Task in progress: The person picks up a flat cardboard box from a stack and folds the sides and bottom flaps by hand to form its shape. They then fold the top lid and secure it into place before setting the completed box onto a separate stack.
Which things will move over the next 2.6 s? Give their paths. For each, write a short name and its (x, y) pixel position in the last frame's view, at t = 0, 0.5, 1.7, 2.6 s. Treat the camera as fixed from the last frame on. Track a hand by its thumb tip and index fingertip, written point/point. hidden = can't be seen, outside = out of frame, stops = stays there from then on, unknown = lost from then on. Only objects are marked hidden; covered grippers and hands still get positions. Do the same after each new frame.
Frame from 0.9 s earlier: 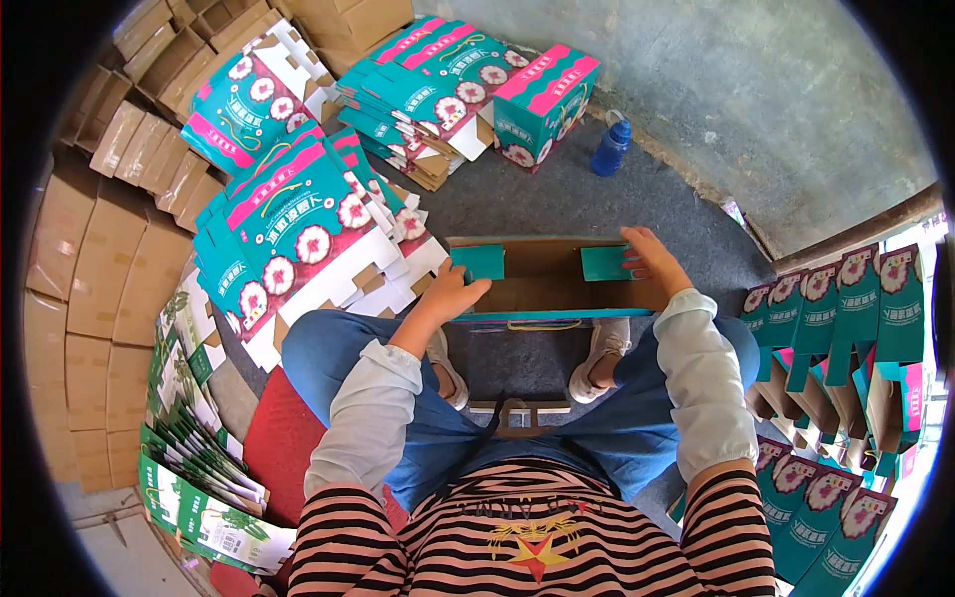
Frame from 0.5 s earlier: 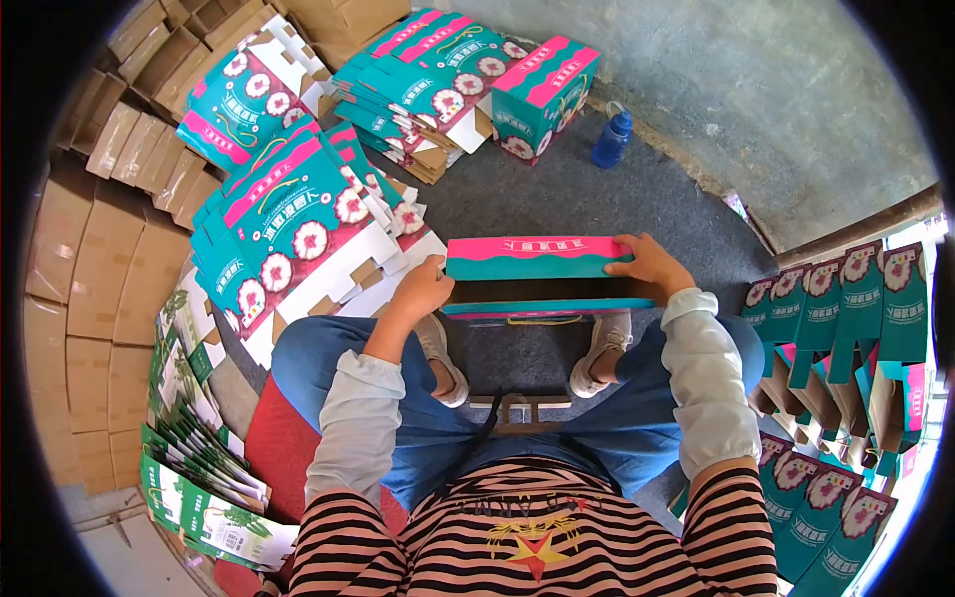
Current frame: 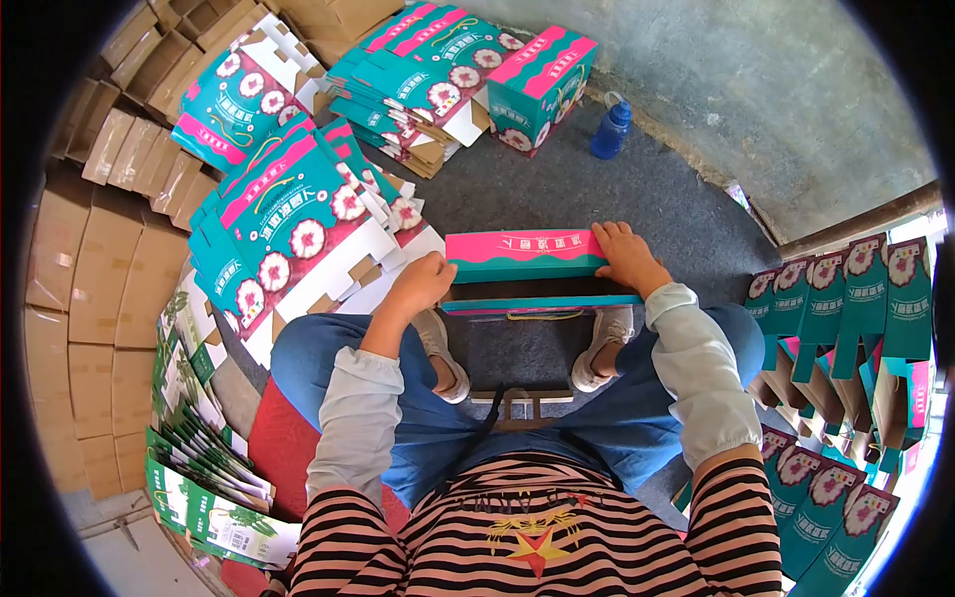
teal and pink cardboard box: (534, 273) (534, 273) (538, 274) (555, 259)
left hand: (456, 267)/(444, 272) (488, 289)/(476, 263) (477, 302)/(448, 235) (485, 262)/(467, 261)
right hand: (601, 274)/(597, 224) (602, 274)/(598, 224) (609, 320)/(610, 282) (616, 257)/(638, 247)

